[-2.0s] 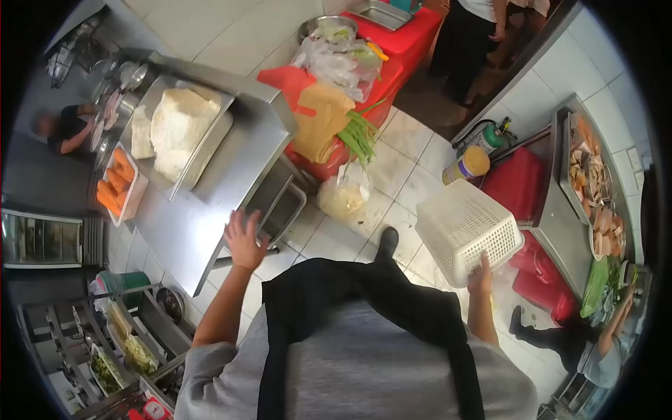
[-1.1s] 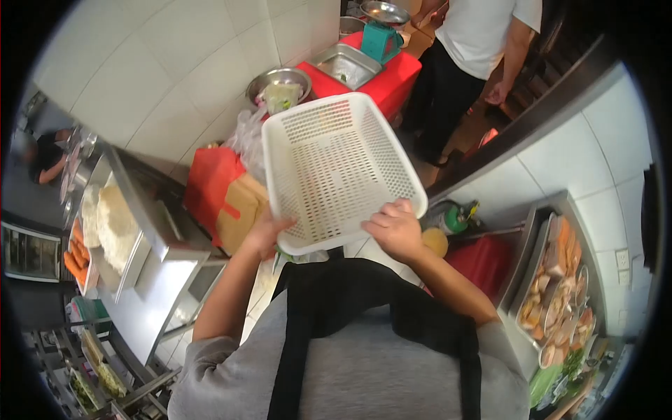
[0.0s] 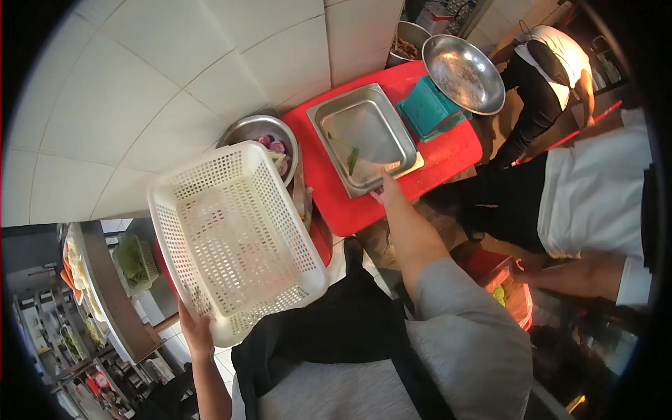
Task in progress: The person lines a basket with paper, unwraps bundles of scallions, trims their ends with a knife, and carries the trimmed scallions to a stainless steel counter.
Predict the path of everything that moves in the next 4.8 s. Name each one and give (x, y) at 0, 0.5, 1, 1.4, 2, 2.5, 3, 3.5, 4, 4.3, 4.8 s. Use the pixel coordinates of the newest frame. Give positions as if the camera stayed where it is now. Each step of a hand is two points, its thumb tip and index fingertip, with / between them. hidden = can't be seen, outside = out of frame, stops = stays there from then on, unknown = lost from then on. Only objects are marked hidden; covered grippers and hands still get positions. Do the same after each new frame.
white perforated plastic basket: (237, 241) (336, 164) (357, 154) (356, 154) stops
rectangular stainless steel pan: (362, 139) (446, 201) (467, 167) (454, 140) (439, 123) stops
crumpled clear plastic bag: (217, 242) (217, 242) (217, 242) (217, 242) (217, 242) (229, 255) (219, 261) (235, 258) (207, 266) stops
left hand: (206, 318)/(186, 287) (288, 225)/(268, 199) (325, 210)/(309, 197) (323, 213)/(311, 200) (309, 265)/(295, 247) (209, 254)/(201, 236) (217, 295)/(195, 290) (184, 294)/(165, 293) (200, 302)/(189, 297) (217, 325)/(187, 307) (182, 311)/(179, 306)
right hand: (381, 168)/(378, 172) (460, 246)/(458, 241) (444, 185)/(442, 183) (430, 152)/(429, 152) (451, 201)/(442, 200) (277, 280)/(273, 271) (220, 259)/(216, 246) (247, 250)/(240, 242) (200, 296)/(191, 270) (203, 294)/(202, 274) (185, 289)/(177, 279)

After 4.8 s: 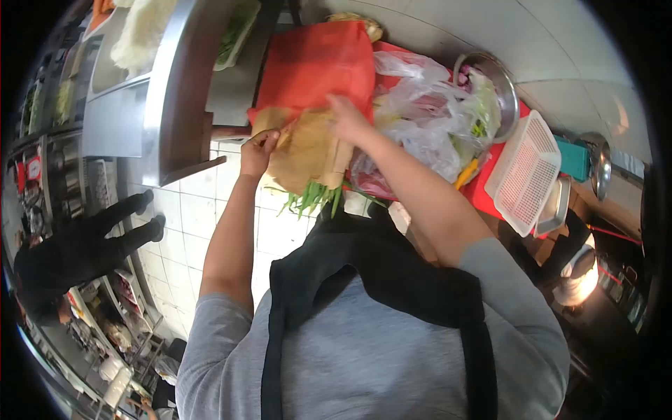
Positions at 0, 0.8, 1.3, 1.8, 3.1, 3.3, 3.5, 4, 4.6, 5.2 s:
brown paper sheet: (302, 147) (296, 142) (330, 142) (294, 78) (514, 170) (515, 171) (527, 175) (512, 172) (511, 164) (521, 162)
red bag of brown paper sheets: (313, 89) (308, 82) (323, 72) stops
left hand: (278, 140)/(276, 129) (251, 147)/(254, 133) (235, 221)/(243, 194) (82, 112)/(109, 51) (516, 148)/(522, 138) (517, 149)/(518, 141) (532, 150)/(536, 143) (513, 155)/(529, 138) (506, 181)/(527, 158) (506, 187)/(519, 173)
right hand: (327, 121)/(322, 98) (336, 92)/(335, 57) (291, 125)/(292, 104) (445, 62)/(410, 16) (528, 193)/(530, 187) (530, 193)/(530, 190) (548, 182)/(548, 175) (529, 157)/(539, 149) (496, 206)/(493, 203) (520, 205)/(517, 206)

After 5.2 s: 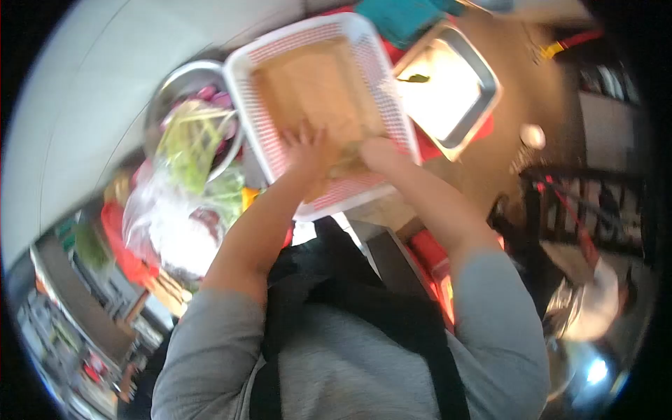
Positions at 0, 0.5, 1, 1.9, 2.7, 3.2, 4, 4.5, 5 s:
bunch of scallions: (208, 295) (208, 295) (208, 295) (181, 241) (165, 247) (167, 246) (162, 259) (164, 260) (169, 261)
brown paper wrapper sleeve: hidden hidden hidden (163, 257) (124, 292) (146, 265) (151, 280) (149, 273) (152, 274)
scallion root ends: (119, 189) (119, 189) (119, 189) (121, 193) (97, 228) (141, 214) (145, 214) (143, 219) (147, 220)
yellow-handled knife: (249, 191) (249, 191) (249, 191) (249, 191) (249, 191) (247, 195) (313, 273) (141, 264) (163, 257)
red bag of brown paper sheets: (128, 250) (128, 250) (128, 250) (133, 266) (133, 257) (144, 254) stops
left hand: (316, 163)/(322, 125) (285, 187)/(289, 158) (152, 281)/(129, 282) (140, 288)/(131, 280) (133, 287)/(142, 277) (164, 271)/(135, 259) (157, 259)/(142, 243) (154, 271)/(137, 262) (155, 266)/(138, 257)
right hand: (368, 156)/(369, 156) (359, 154)/(360, 153) (118, 257)/(113, 251) (144, 245)/(148, 227) (123, 300)/(125, 282) (241, 230)/(248, 219) (303, 305)/(311, 298) (158, 289)/(156, 276) (179, 283)/(180, 272)

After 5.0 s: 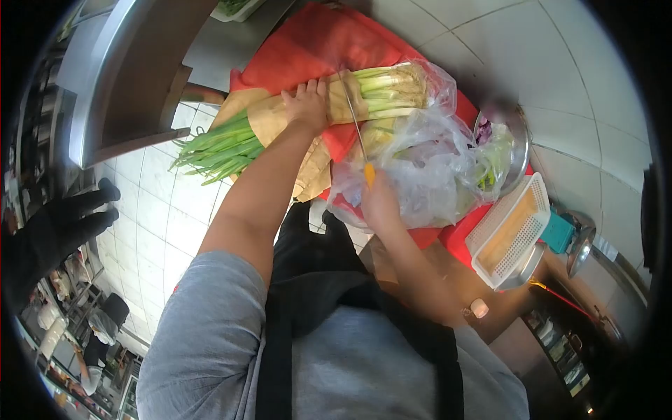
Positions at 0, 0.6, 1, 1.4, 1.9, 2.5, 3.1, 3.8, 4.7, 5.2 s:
bunch of scallions: (289, 115) (287, 114) (290, 109) (299, 105) (308, 102) (309, 108) (298, 136) (530, 240) (565, 255) (565, 265)
brown paper wrapper sleeve: (299, 110) (298, 110) (295, 109) (303, 104) (308, 103) (311, 104) (296, 126) (540, 319) (532, 277) (516, 257)
yellow-handled knife: (358, 131) (344, 92) (348, 102) (352, 122) (343, 98) (350, 115) (354, 118) hidden hidden hidden
left hand: (325, 116)/(322, 77) (325, 114)/(323, 81) (326, 114)/(323, 82) (327, 117)/(324, 79) (331, 117)/(325, 80) (327, 120)/(325, 83) (309, 132)/(314, 87) (506, 355)/(518, 357) (558, 253)/(556, 245) (561, 260)/(560, 252)
right hand: (364, 185)/(375, 177) (346, 129)/(359, 117) (357, 149)/(366, 141) (358, 157)/(368, 145) (354, 131)/(362, 123) (362, 155)/(369, 144) (362, 152)/(370, 146) (563, 309)/(538, 287) (526, 285)/(545, 271) (506, 283)/(503, 287)

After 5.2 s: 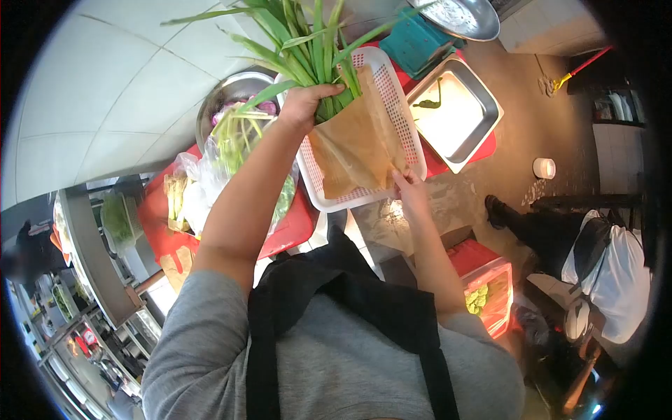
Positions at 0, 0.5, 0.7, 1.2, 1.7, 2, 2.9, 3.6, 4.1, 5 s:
bunch of scallions: (323, 89) (321, 88) (296, 83) (298, 88) (311, 89) (323, 91) (330, 92) (346, 118) (345, 113) (303, 125)
brown paper wrapper sleeve: (359, 145) (370, 149) (360, 148) (361, 157) (360, 146) (362, 147) (402, 186) (438, 210) (408, 146) (212, 246)
left hand: (340, 85)/(340, 79) (328, 82)/(334, 70) (297, 76)/(307, 64) (298, 82)/(312, 68) (311, 76)/(327, 62) (328, 86)/(336, 66) (325, 38)/(330, 41) (354, 149)/(337, 120) (363, 158)/(358, 131) (198, 260)/(194, 253)
right hand: (396, 173)/(399, 181) (417, 189)/(413, 187) (413, 170)/(408, 151) (403, 171)/(397, 164) (404, 156)/(404, 167) (394, 149)/(392, 156) (430, 204)/(419, 200) (475, 220)/(464, 206) (435, 178)/(421, 165) (434, 92)/(428, 81)

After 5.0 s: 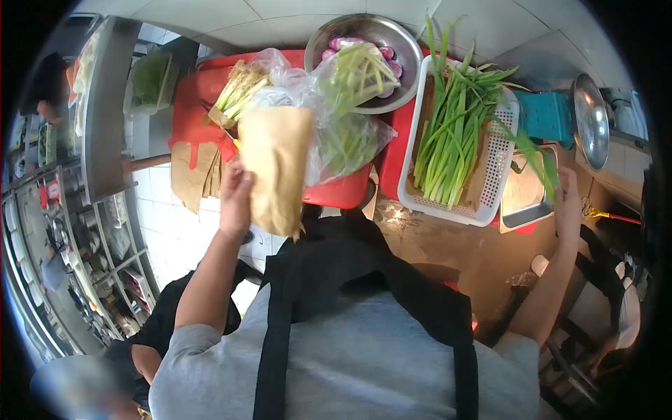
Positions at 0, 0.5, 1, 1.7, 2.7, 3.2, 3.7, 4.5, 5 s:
brown paper wrapper sleeve: (275, 168) (313, 159) (278, 160) (238, 120) stops
yellow-handled knife: (228, 133) (228, 133) (228, 133) (228, 133) (228, 133) (228, 133) (214, 135) (211, 117) (212, 116)
crumpled clear plastic bag: (281, 100) (281, 100) (247, 146) (226, 171) (216, 178) stops
red bag of brown paper sheets: (196, 131) (196, 131) (196, 131) (196, 131) (196, 131) (196, 131) (196, 131) (206, 143) (207, 171)
left hand: (251, 176)/(251, 165) (310, 182)/(313, 165) (215, 145)/(218, 134) (234, 212)/(235, 201) (221, 253)/(219, 246) (255, 268)/(252, 261) (168, 198)/(159, 190) (177, 144)/(169, 135) (177, 208)/(178, 206)
right hand: (555, 183)/(556, 171) (326, 179)/(338, 142) (304, 147)/(298, 127) (278, 114)/(283, 102) (197, 241)/(200, 231) (191, 230)/(188, 222) (225, 147)/(231, 135) (232, 137)/(237, 131) (233, 136)/(237, 127)

